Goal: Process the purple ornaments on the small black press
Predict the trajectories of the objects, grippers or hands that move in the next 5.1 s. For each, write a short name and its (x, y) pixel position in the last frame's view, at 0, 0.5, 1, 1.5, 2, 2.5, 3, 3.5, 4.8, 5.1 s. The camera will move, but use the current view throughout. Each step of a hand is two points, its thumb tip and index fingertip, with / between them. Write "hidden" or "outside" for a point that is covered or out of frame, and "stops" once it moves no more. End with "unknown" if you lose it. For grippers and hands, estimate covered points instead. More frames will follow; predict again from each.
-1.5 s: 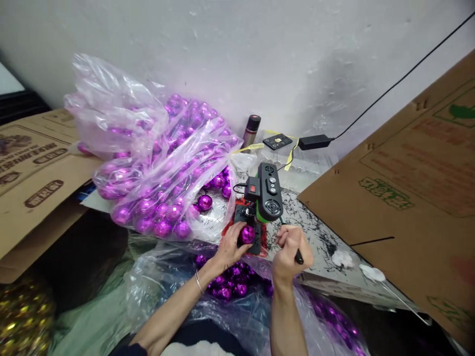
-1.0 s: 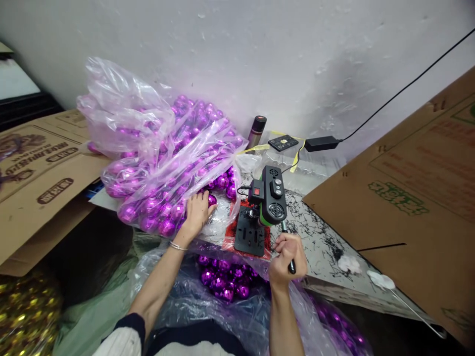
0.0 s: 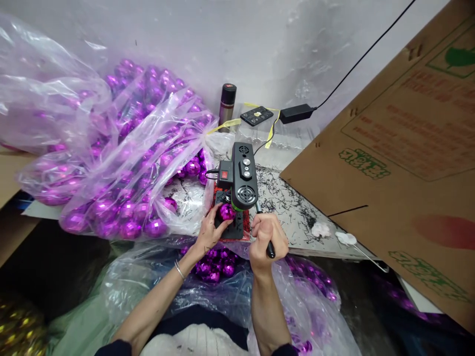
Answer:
black press lever handle: (270, 248) (269, 251) (269, 251) (260, 252) (258, 251) (257, 251) (275, 246) (263, 251) (271, 248) (269, 249)
shiny purple ball ornament: (226, 213) (228, 215) (231, 215) (231, 216) (231, 216) (231, 216) (226, 227) hidden hidden hidden
shiny purple ball ornament: (170, 206) (170, 206) (170, 206) (170, 206) (170, 206) (170, 206) (170, 206) (168, 204) (225, 215) (229, 214)
left hand: (229, 218)/(222, 203) (229, 223)/(224, 207) (233, 224)/(226, 207) (234, 225)/(227, 209) (234, 225)/(227, 209) (234, 225)/(228, 209) (231, 236)/(228, 218) (171, 204)/(172, 201) (228, 224)/(221, 208) (230, 224)/(225, 208)
right hand: (263, 223)/(250, 237) (262, 224)/(249, 241) (264, 224)/(249, 241) (260, 231)/(245, 243) (257, 239)/(243, 244) (257, 240)/(243, 243) (267, 221)/(253, 238) (259, 229)/(247, 242) (265, 222)/(251, 238) (263, 224)/(250, 240)

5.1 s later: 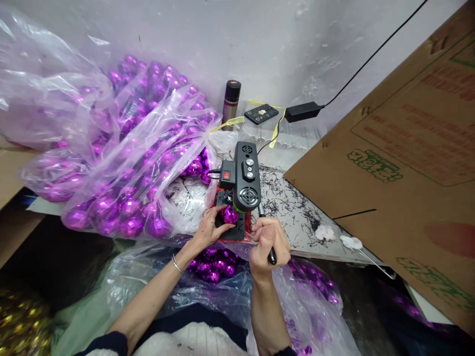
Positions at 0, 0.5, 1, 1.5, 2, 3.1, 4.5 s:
black press lever handle: (272, 254) (270, 256) (259, 254) (256, 254) (261, 257) (263, 258) (267, 257)
right hand: (265, 228)/(251, 243) (265, 230)/(250, 245) (259, 240)/(244, 246) (258, 241)/(243, 245) (262, 235)/(248, 246) stops

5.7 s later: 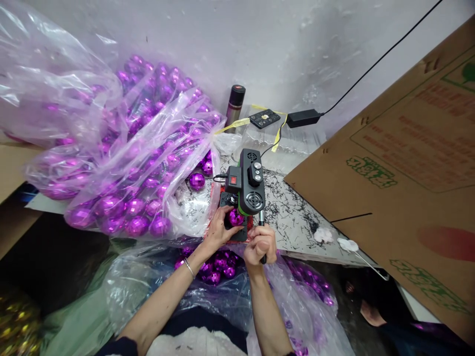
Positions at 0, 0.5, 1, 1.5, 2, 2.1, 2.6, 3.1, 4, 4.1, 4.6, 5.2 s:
black press lever handle: (263, 255) (277, 251) (273, 251) (273, 252) (271, 251) (271, 251) (275, 251) (276, 253) (275, 255) (274, 254) (263, 254) (262, 255)
shiny purple ball ornament: (236, 218) (234, 216) (218, 260) hidden hidden hidden hidden hidden hidden hidden hidden hidden
shiny purple ball ornament: (197, 181) (197, 181) (197, 181) (197, 181) (197, 176) (198, 178) (198, 195) (222, 216) (234, 216) stops
left hand: (240, 225)/(232, 208) (238, 223)/(230, 207) (219, 266)/(219, 249) (212, 238)/(214, 235) (204, 181)/(198, 173) (205, 182)/(199, 174) (198, 190)/(199, 188) (220, 213)/(220, 210) (237, 223)/(230, 207) stops
right hand: (264, 243)/(248, 246) (270, 226)/(256, 240) (270, 227)/(255, 240) (270, 227)/(254, 239) (271, 228)/(255, 241) (270, 227)/(255, 241) (272, 227)/(257, 241) (272, 226)/(258, 243) (270, 229)/(255, 241) (270, 230)/(254, 241) (262, 240)/(247, 244) (261, 242)/(247, 244)

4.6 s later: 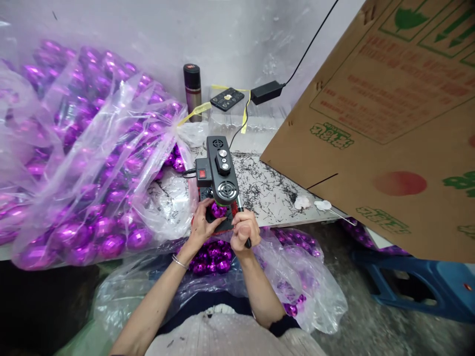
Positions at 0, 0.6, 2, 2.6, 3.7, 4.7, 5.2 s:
black press lever handle: (247, 239) (247, 240) (252, 240) (251, 240) (262, 232) (248, 241) (247, 240)
shiny purple ball ornament: hidden hidden hidden (179, 164) (205, 207) (219, 210) (220, 209)
left hand: (223, 215)/(213, 200) (223, 215)/(213, 201) (197, 241)/(212, 236) (189, 170)/(183, 160) (208, 207)/(200, 198) (226, 216)/(213, 204) (226, 217)/(213, 204)
right hand: (244, 226)/(232, 233) (243, 229)/(232, 233) (245, 221)/(236, 235) (244, 220)/(236, 235) (249, 207)/(239, 226) (244, 224)/(234, 235) (246, 229)/(232, 234)

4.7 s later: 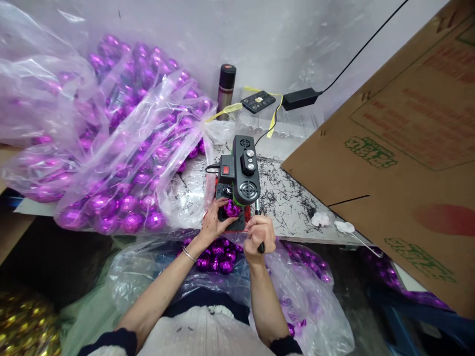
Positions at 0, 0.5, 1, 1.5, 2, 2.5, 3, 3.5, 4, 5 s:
black press lever handle: (260, 245) (259, 244) (253, 242) (266, 245) (264, 244) (270, 243) (276, 239) (274, 241) (274, 243) (260, 245)
shiny purple ball ornament: (232, 209) (233, 209) (233, 209) (219, 247) hidden hidden hidden hidden hidden hidden
shiny purple ball ornament: hidden hidden hidden hidden (179, 163) (193, 177) (215, 206) (225, 206) (230, 207) (233, 210)
left hand: (238, 217)/(227, 202) (238, 217)/(227, 202) (237, 215)/(227, 202) (222, 255)/(231, 245) (186, 167)/(185, 155) (189, 172)/(191, 165) (214, 204)/(211, 195) (231, 213)/(221, 199) (236, 215)/(225, 200) (241, 217)/(230, 201)
right hand: (260, 227)/(246, 236) (260, 232)/(244, 235) (257, 231)/(244, 235) (263, 222)/(249, 235) (261, 224)/(247, 236) (266, 218)/(251, 234) (269, 212)/(256, 231) (266, 215)/(253, 230) (266, 217)/(253, 230) (261, 232)/(245, 236)

